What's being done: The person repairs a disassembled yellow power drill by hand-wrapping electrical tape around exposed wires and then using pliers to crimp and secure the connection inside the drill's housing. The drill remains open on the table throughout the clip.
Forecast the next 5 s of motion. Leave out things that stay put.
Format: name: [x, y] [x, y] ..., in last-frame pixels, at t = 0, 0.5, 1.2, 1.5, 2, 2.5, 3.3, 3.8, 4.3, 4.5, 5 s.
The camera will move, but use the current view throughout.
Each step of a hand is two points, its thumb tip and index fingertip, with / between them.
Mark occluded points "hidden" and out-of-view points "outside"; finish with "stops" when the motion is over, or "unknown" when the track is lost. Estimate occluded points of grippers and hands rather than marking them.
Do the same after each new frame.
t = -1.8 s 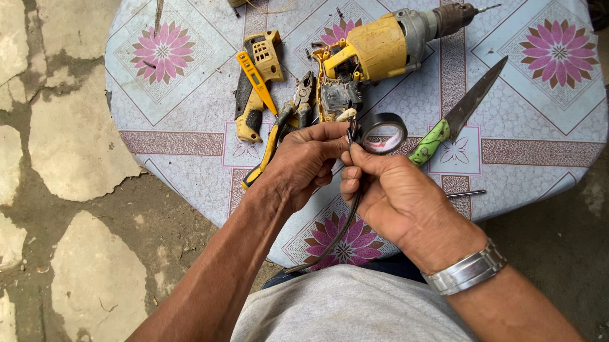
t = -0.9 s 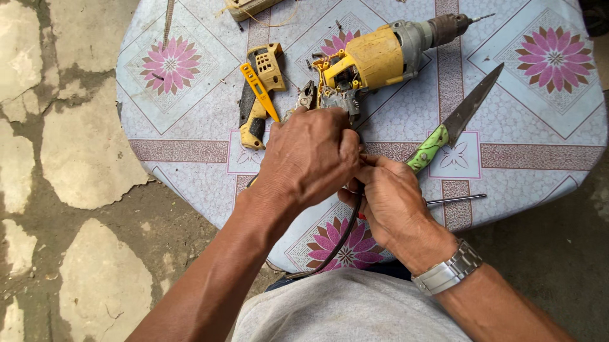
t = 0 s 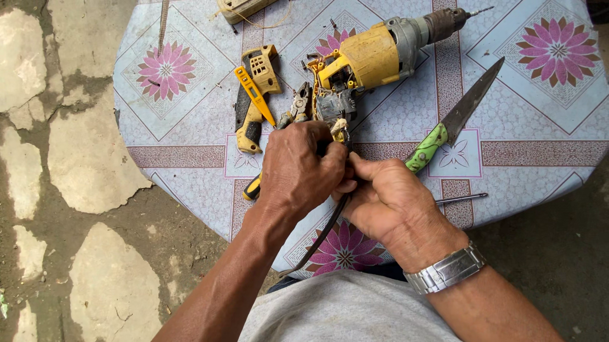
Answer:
black electrical tape roll: hidden [324, 147] [321, 146] [316, 147] [316, 141] [333, 137] [363, 131] [375, 121] [375, 121] [378, 120] [344, 129]
black power cord: [330, 224] [343, 229] [335, 222] [336, 219] [342, 217] [337, 212] [343, 214] [343, 213] [352, 216] stops
left hand: [335, 145]/[333, 150] [334, 150]/[330, 150] [335, 145]/[330, 147] [331, 143]/[331, 147] [329, 139]/[328, 141] [339, 137]/[343, 141] [343, 124]/[354, 125] [347, 120]/[360, 117] [331, 111]/[332, 115] [386, 86]/[372, 56] [338, 122]/[342, 119]
right hand: [353, 152]/[343, 151] [350, 145]/[344, 153] [357, 143]/[351, 149] [358, 141]/[351, 147] [362, 140]/[354, 146] [358, 141]/[347, 140] [351, 144]/[350, 137] [357, 130]/[354, 136] [361, 142]/[356, 139] [362, 145]/[359, 142] [359, 145]/[350, 156]

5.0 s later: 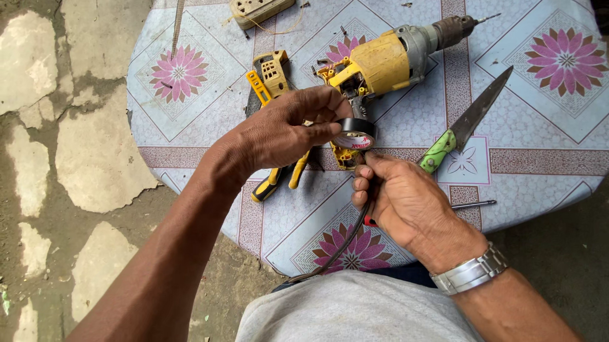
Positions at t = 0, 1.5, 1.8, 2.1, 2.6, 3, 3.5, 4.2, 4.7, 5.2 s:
black electrical tape roll: [354, 134] hidden hidden hidden [322, 131] hidden hidden [387, 134] [393, 115] [370, 122]
black power cord: [358, 225] [345, 221] [333, 223] [331, 215] [335, 215] [343, 216] [342, 211] [347, 212] [362, 217] [364, 231]
left hand: [349, 127]/[353, 125] [343, 139]/[328, 144] [341, 142]/[328, 146] [334, 130]/[327, 132] [337, 133]/[332, 134] [341, 132]/[334, 138] [360, 132]/[361, 139] [359, 137]/[364, 138] [333, 115]/[335, 131] [391, 106]/[377, 104]
right hand: [368, 150]/[359, 161] [356, 135]/[350, 140] [354, 142]/[352, 148] [361, 149]/[344, 145] [358, 143]/[345, 144] [364, 138]/[355, 139] [372, 133]/[358, 136] [380, 127]/[366, 135] [377, 141]/[373, 138] [373, 149]/[375, 137]

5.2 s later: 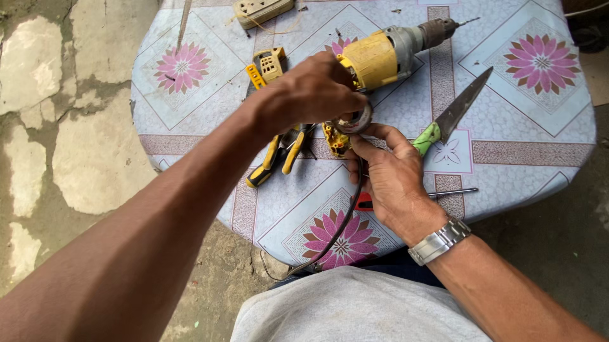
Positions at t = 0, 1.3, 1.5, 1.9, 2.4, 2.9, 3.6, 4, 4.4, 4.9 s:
black electrical tape roll: [351, 117] [331, 159] [328, 163] [367, 145] [370, 135] [364, 136] [329, 157] [319, 155] hidden hidden
black power cord: [348, 217] [335, 213] [334, 211] [328, 212] [344, 215] [343, 219] [342, 220] [337, 223] [329, 224] [315, 216]
yellow power drill: [373, 62] [370, 68] [367, 67] [367, 66] [367, 66] [367, 66] [366, 70] [366, 76] stops
left hand: [368, 100]/[357, 101] [336, 131]/[335, 142] [334, 138]/[338, 150] [343, 150]/[347, 143] [352, 89]/[351, 90] [355, 135]/[350, 139] [338, 145]/[329, 158] [335, 156]/[329, 160] [331, 156]/[326, 163] [331, 154]/[338, 161]
right hand: [355, 140]/[357, 132] [353, 140]/[346, 143] [356, 146]/[346, 148] [350, 147]/[339, 148] [354, 157]/[351, 154] [354, 160]/[348, 162] [352, 158]/[350, 168] [351, 164]/[346, 167] [350, 168]/[346, 168] [337, 158]/[326, 156]

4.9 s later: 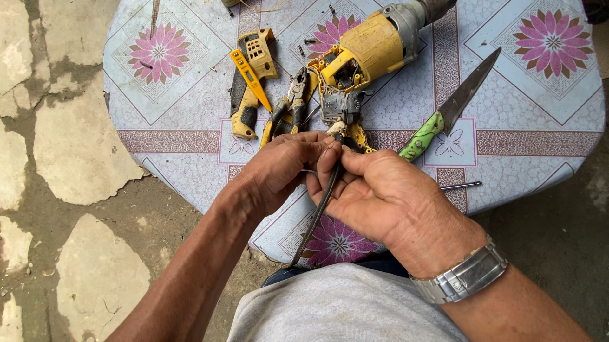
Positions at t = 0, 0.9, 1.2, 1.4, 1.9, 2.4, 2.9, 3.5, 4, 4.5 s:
black electrical tape roll: hidden [367, 125] [370, 121] [367, 128] [328, 134] [330, 136] hidden hidden [375, 149] [375, 135]
black power cord: [319, 211] [334, 215] [336, 216] [339, 218] [333, 215] [330, 216] [328, 215] [321, 208] [323, 205] [331, 212]
left hand: [333, 141]/[341, 149] [341, 100]/[335, 94] [368, 118]/[380, 104] [369, 124]/[384, 112] [327, 136]/[324, 133] [344, 138]/[326, 141] [336, 135]/[324, 140] [332, 142]/[335, 151] [343, 148]/[354, 155] [329, 156]/[344, 153]
right hand: [340, 145]/[327, 143] [348, 152]/[346, 144] [350, 148]/[347, 148] [348, 149]/[346, 153] [356, 152]/[350, 154] [352, 147]/[341, 139] [352, 143]/[343, 140] [360, 136]/[345, 135] [361, 139]/[346, 138] [356, 146]/[347, 149]

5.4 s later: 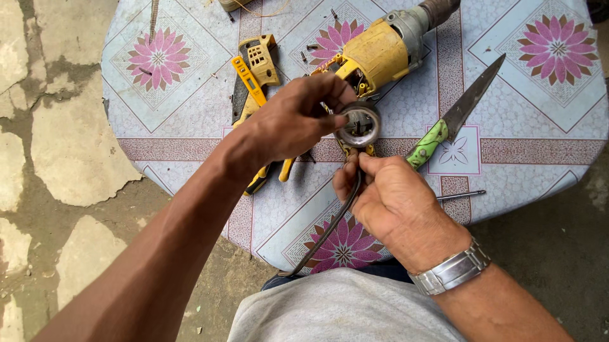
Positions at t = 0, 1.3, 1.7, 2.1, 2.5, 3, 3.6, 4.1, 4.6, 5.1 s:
black electrical tape roll: [358, 124] hidden hidden [328, 166] [337, 162] hidden hidden hidden hidden [409, 132]
black power cord: [338, 218] [331, 222] [326, 224] [338, 217] [345, 206] [347, 206] [360, 214] [360, 211] [357, 203] [370, 207]
yellow power drill: [377, 57] [376, 66] [375, 66] [375, 68] [382, 64] [383, 56] [381, 59] [385, 60] [393, 56] [387, 54]
left hand: [346, 120]/[357, 108] [340, 161]/[326, 148] [343, 157]/[326, 148] [351, 144]/[328, 147] [352, 136]/[354, 148] [358, 144]/[358, 144] [357, 140]/[361, 151] [369, 140]/[371, 151] [374, 136]/[378, 143] [360, 153]/[375, 153]
right hand: [364, 157]/[359, 158] [356, 158]/[348, 151] [355, 158]/[346, 154] [363, 148]/[356, 146] [373, 144]/[363, 143] [378, 142]/[363, 140] [383, 143]/[370, 142] [385, 143]/[372, 142] [391, 136]/[378, 134] [388, 145]/[376, 148]

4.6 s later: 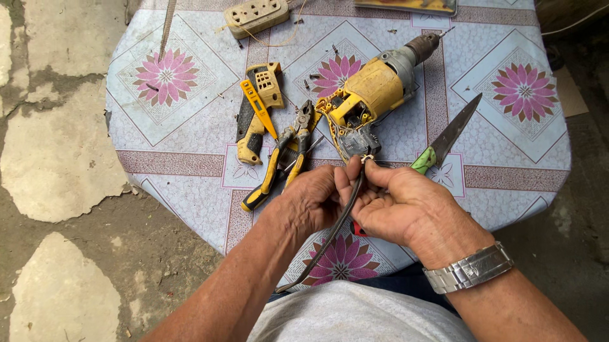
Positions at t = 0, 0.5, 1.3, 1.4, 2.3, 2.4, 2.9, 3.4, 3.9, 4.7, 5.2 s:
black electrical tape roll: hidden [386, 158] [373, 156] [367, 152] hidden hidden hidden hidden [322, 204] [355, 196] [374, 191]
black power cord: [340, 222] [352, 227] [346, 243] [347, 243] [341, 241] [341, 243] [330, 241] [327, 239] [333, 241] stops
yellow power drill: [373, 92] [368, 90] [371, 87] [371, 87] [361, 99] [363, 99] [360, 99] [356, 100] [358, 99] stops
left hand: [355, 161]/[359, 167] [343, 176]/[357, 176] [388, 151]/[400, 145] [376, 142]/[387, 138] [363, 167]/[338, 173] [360, 165]/[338, 173] [342, 166]/[327, 174] [332, 167]/[320, 180] [333, 168]/[334, 184] [346, 190]/[346, 191] [347, 187]/[349, 190]
right hand: [371, 161]/[359, 159] [368, 169]/[358, 171] [359, 180]/[352, 180] [361, 181]/[351, 181] [359, 183]/[351, 179] [359, 184]/[354, 178] [352, 181]/[343, 175] [351, 183]/[337, 179] [356, 184]/[347, 181] [360, 183]/[349, 184] [362, 180]/[350, 182]

